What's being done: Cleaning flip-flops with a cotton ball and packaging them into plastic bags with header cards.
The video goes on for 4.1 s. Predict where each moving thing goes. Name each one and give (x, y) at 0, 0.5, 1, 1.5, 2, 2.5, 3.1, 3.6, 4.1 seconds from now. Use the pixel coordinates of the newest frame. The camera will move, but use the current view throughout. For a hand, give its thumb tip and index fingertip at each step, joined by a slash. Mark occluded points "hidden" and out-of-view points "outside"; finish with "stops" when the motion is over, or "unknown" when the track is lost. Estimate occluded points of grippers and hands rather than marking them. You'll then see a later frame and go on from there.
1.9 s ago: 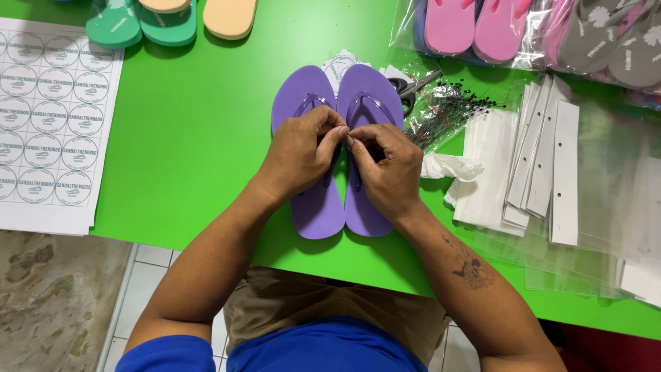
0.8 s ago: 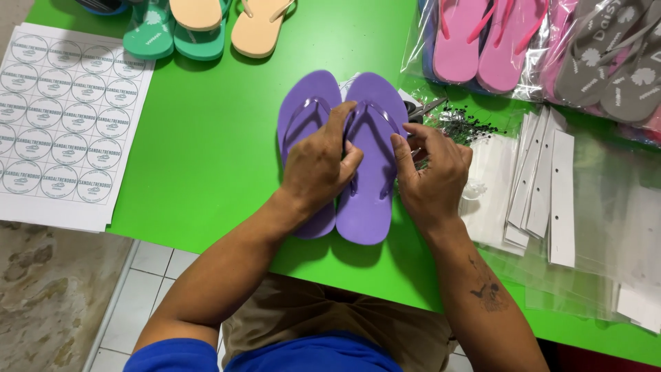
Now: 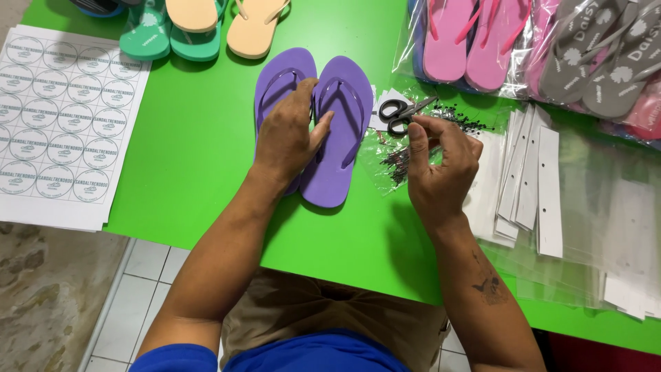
clear plastic bag with white header card: (599, 199) (599, 199) (599, 199) (599, 199) (599, 200) (561, 170) (455, 176) (449, 170) (446, 171)
left hand: (329, 115)/(317, 83) (364, 128)/(360, 111) (438, 189)/(447, 187) (452, 212)/(466, 181) (453, 210)/(461, 179) (448, 183)/(457, 150) (436, 160)/(426, 116) (436, 149)/(429, 109) (414, 155)/(427, 110)
right hand: (414, 125)/(415, 119) (533, 125)/(532, 125) (507, 154)/(538, 148) (536, 151)/(560, 156) (552, 164)/(549, 174) (546, 139)/(553, 136) (452, 141)/(441, 135) (428, 187)/(434, 131) (433, 182)/(445, 132)

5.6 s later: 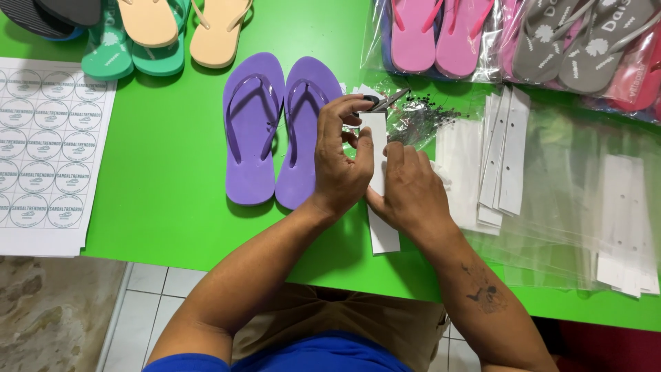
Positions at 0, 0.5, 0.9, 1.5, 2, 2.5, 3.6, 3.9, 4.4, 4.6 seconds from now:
pair of purple flip-flops: (281, 131) (281, 131) (281, 131) (281, 131) (281, 131) (281, 131) (279, 131) (276, 130) (269, 22) (303, 36)
clear plastic bag with white header card: (398, 184) (422, 159) (465, 140) (507, 177) (356, 160) (272, 180) (272, 180) (272, 180) (270, 182) (266, 198)
left hand: (362, 130)/(368, 106) (366, 131)/(366, 102) (402, 144)/(351, 85) (367, 110)/(359, 96) (154, 56)/(167, 82) (191, 84)/(167, 93) (303, 87)/(268, 96) (286, 88)/(254, 92) outside/(216, 49) outside/(222, 46)
right hand: (368, 181)/(390, 156) (417, 170)/(420, 150) (442, 171)/(435, 170) (567, 257)/(577, 251) (548, 161)/(617, 143) (391, 160)/(423, 122) (334, 97)/(335, 106) (333, 109)/(352, 106) (312, 172)/(332, 149) (343, 146)/(385, 87)

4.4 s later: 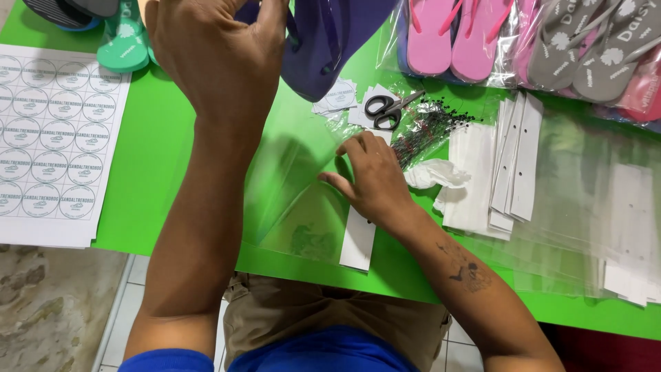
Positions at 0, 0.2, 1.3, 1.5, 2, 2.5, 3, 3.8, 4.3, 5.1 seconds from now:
pair of purple flip-flops: (294, 21) (330, 37) (417, 108) (417, 108) (417, 108) (417, 108) (417, 108) (417, 108) (426, 107) (481, 74)
clear plastic bag with white header card: (284, 181) (281, 197) (305, 255) (277, 262) (297, 218) (278, 186) (265, 188) stops
left hand: outside/(240, 47) outside/(248, 43) (384, 94)/(343, 109) (328, 208)/(311, 164) (322, 190)/(320, 167) (212, 132)/(200, 112) (219, 113)/(190, 74) (375, 114)/(344, 121) (384, 115)/(359, 127) (410, 117)/(391, 59)
right hand: (324, 172)/(344, 150) (361, 147)/(403, 90) (357, 209)/(388, 199) (350, 219)/(380, 204) (371, 186)/(387, 206) (378, 177)/(381, 178) (382, 171)/(382, 177) (451, 140)/(481, 144) (448, 134)/(452, 139) (489, 135)/(496, 113)

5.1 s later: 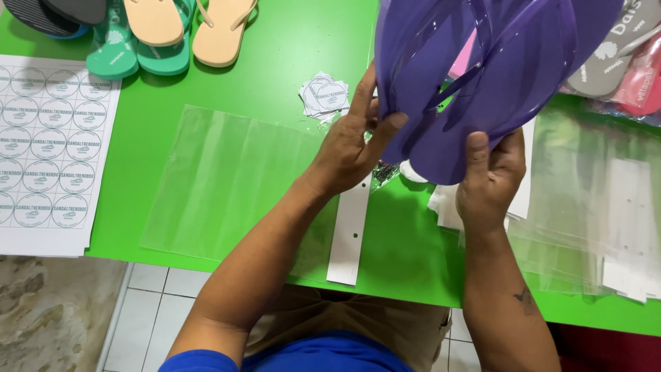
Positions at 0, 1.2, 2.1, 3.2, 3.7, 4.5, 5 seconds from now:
pair of purple flip-flops: (470, 72) (465, 79) (470, 144) (443, 129) (443, 133) (460, 105) (491, 86)
left hand: (400, 118)/(380, 59) (429, 145)/(408, 143) (396, 181)/(389, 167) (371, 107)/(377, 121) (366, 109)/(366, 134) (345, 79)/(353, 101) (385, 208)/(358, 147)
right hand: (480, 133)/(487, 111) (462, 122)/(471, 123) (597, 113)/(563, 95) (517, 119)/(524, 108) (518, 118)/(535, 100) (521, 123)/(559, 88) (559, 117)/(600, 94)

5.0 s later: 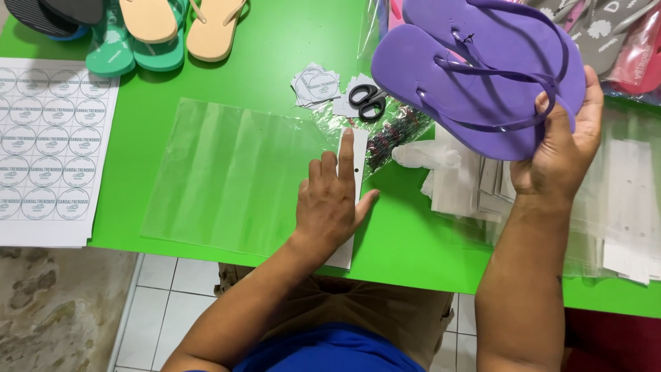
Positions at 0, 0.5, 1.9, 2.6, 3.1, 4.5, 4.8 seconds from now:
pair of purple flip-flops: (478, 67) (461, 83) (424, 186) (393, 163) (364, 163) (302, 152) (325, 133)
clear plastic bag with white header card: (256, 181) (251, 181) (263, 174) (285, 136) (292, 150) (314, 161) (341, 148)
left hand: (378, 194)/(348, 132) (333, 182)/(317, 133) (346, 171)/(343, 121) (343, 211)/(331, 155) (359, 224)/(369, 187) (417, 216)/(436, 158) (306, 101)/(251, 47)
right hand: (545, 94)/(589, 69) (528, 108)/(568, 74) (467, 189)/(511, 140) (453, 179)/(488, 144) (418, 191)/(452, 150) (382, 189)/(360, 176) (380, 144)/(412, 108)

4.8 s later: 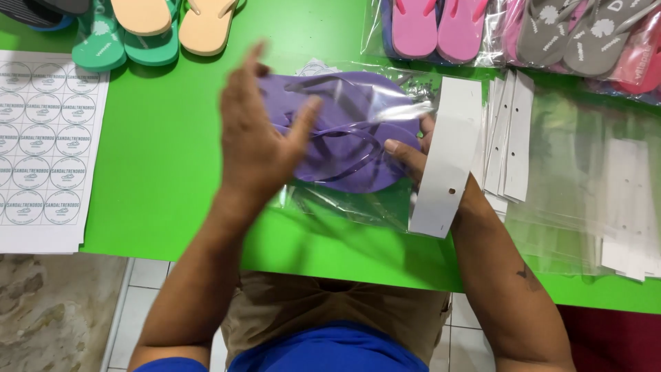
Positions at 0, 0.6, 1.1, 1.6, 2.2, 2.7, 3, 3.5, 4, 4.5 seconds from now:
pair of purple flip-flops: (330, 132) (326, 117) (317, 136) (310, 152) (303, 152) (296, 149) stops
clear plastic bag with white header card: (346, 148) (344, 124) (332, 138) (322, 152) (317, 153) stops
left hand: (314, 100)/(258, 43) (253, 89)/(258, 87) (247, 105)/(243, 109) (245, 102)/(231, 109) (229, 99)/(219, 95) (232, 101)/(214, 89) (265, 107)/(254, 73) (193, 67)/(209, 60) (270, 105)/(255, 72) (270, 105)/(249, 67)
right hand: (389, 145)/(418, 108) (390, 141)/(392, 133) (393, 141)/(390, 144) (375, 160)/(376, 163) (378, 198)/(364, 157) (363, 198)/(363, 158) (355, 199)/(349, 159) (367, 172)/(382, 129) (357, 195)/(374, 130) (380, 176)/(377, 140)

